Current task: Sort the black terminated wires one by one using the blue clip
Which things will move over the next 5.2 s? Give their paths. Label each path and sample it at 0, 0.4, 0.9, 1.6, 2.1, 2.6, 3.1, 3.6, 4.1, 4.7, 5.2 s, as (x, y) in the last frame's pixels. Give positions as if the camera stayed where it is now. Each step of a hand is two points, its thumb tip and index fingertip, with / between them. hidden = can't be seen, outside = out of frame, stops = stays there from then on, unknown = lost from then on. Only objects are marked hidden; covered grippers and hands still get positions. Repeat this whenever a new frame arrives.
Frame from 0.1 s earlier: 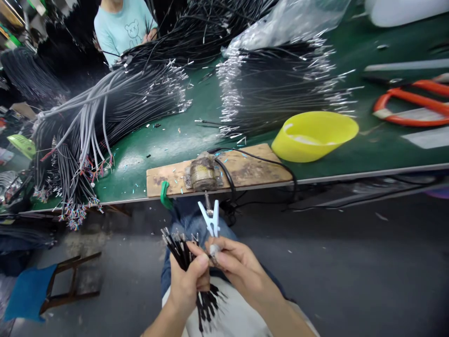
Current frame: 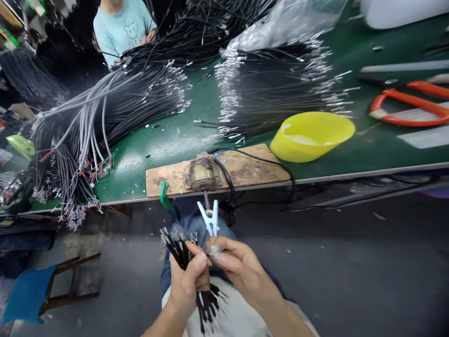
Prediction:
bundle of black terminated wires: (194, 278) (191, 273) (184, 260) (185, 254) (192, 264) (195, 275) (195, 278) (194, 274) (195, 271) (182, 258) (184, 261)
left hand: (202, 251)/(198, 264) (206, 253)/(205, 264) (213, 259)/(207, 262) (210, 249)/(205, 252) (191, 241)/(194, 237) (204, 257)/(210, 266) (212, 260)/(209, 265) (203, 251)/(207, 266) (204, 249)/(202, 261) (208, 253)/(200, 252) (198, 245)/(201, 261)
right hand: (215, 250)/(214, 257) (215, 251)/(214, 259) (216, 205)/(198, 221) (224, 206)/(208, 220) (203, 278)/(193, 268) (212, 257)/(210, 262) (213, 249)/(220, 272) (217, 246)/(207, 252) (211, 243)/(215, 256) (218, 215)/(220, 227) (209, 244)/(206, 241)

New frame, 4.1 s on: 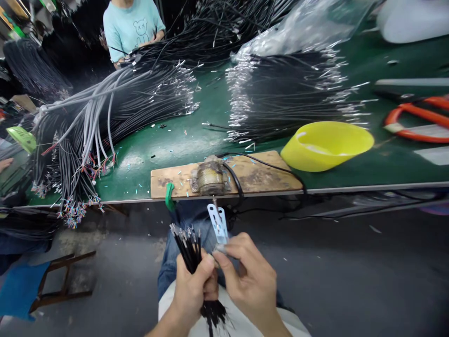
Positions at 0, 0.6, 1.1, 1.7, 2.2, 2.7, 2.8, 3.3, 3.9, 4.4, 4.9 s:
bundle of black terminated wires: (199, 276) (186, 262) (188, 266) (188, 271) (182, 255) (187, 252) (190, 250) (187, 261) (188, 271) (195, 276) (198, 274)
left hand: (209, 254)/(205, 266) (213, 259)/(204, 258) (203, 250)/(205, 266) (201, 251)/(200, 261) (202, 249)/(198, 250) (217, 252)/(216, 255) (218, 249)/(217, 256) (218, 261)/(217, 265) (205, 260)/(205, 265) (208, 259)/(205, 268) (210, 255)/(205, 263)
right hand: (216, 249)/(221, 262) (225, 220)/(226, 233) (215, 250)/(211, 246) (208, 248)/(205, 251) (219, 213)/(219, 231) (216, 201)/(204, 211) (219, 202)/(204, 211) (224, 226)/(224, 244) (209, 250)/(210, 262) (218, 251)/(215, 265) (219, 247)/(220, 257)

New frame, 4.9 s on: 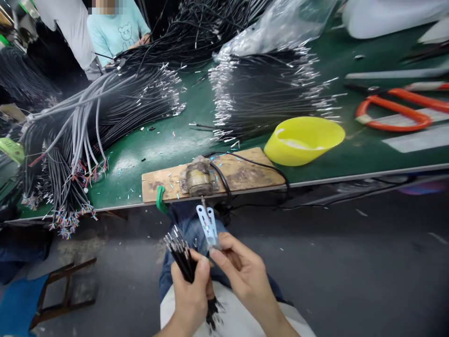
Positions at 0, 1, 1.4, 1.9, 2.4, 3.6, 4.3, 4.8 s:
left hand: (204, 257)/(201, 264) (204, 258)/(205, 272) (205, 259)/(204, 265) (201, 257)/(203, 266) (203, 255)/(202, 264) (208, 263)/(207, 274) (199, 258)/(202, 271) (197, 260)/(199, 271)
right hand: (211, 248)/(214, 258) (212, 257)/(209, 260) (212, 253)/(214, 262) (211, 259)/(205, 242) (213, 248)/(210, 240) (220, 257)/(211, 262) (209, 259)/(208, 262) (209, 267)/(206, 262)

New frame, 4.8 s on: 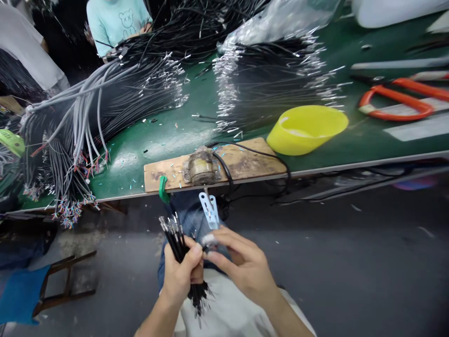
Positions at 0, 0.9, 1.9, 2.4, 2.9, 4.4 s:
bundle of black terminated wires: (186, 263) (183, 242) (196, 266) (189, 266) (189, 267) (185, 256)
left hand: (198, 246)/(200, 257) (209, 236)/(205, 240) (216, 260)/(210, 271) (205, 251)/(201, 253) (198, 247)/(201, 258) (212, 248)/(209, 250)
right hand: (210, 251)/(207, 246) (210, 194)/(196, 206) (201, 249)/(199, 247) (205, 239)/(215, 257) (206, 240)/(205, 253) (216, 199)/(201, 213)

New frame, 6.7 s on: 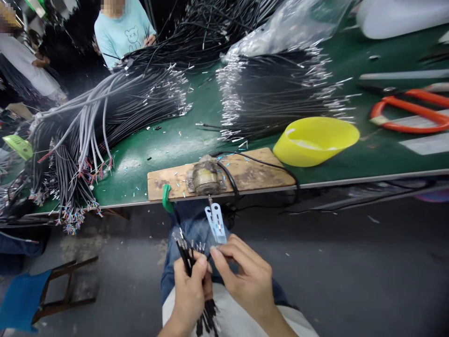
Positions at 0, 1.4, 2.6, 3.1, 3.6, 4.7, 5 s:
bundle of black terminated wires: (195, 280) (190, 276) (190, 274) (184, 269) (193, 274) (193, 275) (188, 272)
left hand: (203, 254)/(200, 267) (215, 263)/(214, 268) (205, 254)/(201, 262) (196, 247)/(199, 257) (206, 255)/(207, 271) (211, 264)/(215, 275) (216, 266)/(213, 269)
right hand: (213, 247)/(215, 264) (219, 254)/(223, 242) (215, 250)/(214, 257) (218, 249)/(215, 256) (218, 256)/(212, 262) (222, 258)/(216, 255) (228, 247)/(224, 250)

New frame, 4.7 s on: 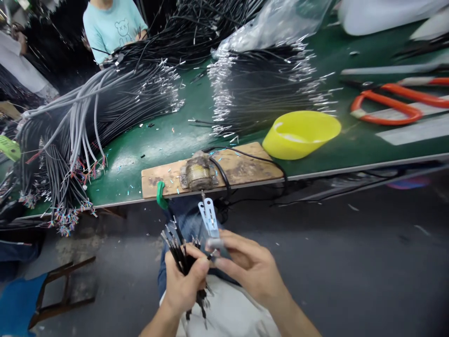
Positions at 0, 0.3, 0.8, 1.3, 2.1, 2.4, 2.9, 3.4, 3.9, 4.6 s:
bundle of black terminated wires: (187, 270) (182, 268) (182, 267) (177, 251) (182, 253) (184, 263) (204, 286) (198, 279) (197, 273) (192, 264)
left hand: (204, 258)/(209, 268) (209, 260)/(206, 263) (207, 258)/(206, 263) (204, 243)/(201, 244) (208, 247)/(208, 251) (203, 248)/(208, 244) (226, 273)/(212, 280) (202, 255)/(208, 264) (204, 250)/(206, 263) (208, 249)/(210, 256)
right hand: (214, 252)/(209, 249) (220, 241)/(217, 244) (221, 241)/(222, 239) (212, 197)/(189, 212) (218, 204)/(204, 216) (219, 227)/(218, 240) (200, 258)/(206, 274) (211, 245)/(221, 266) (216, 242)/(208, 254) (216, 240)/(214, 249)

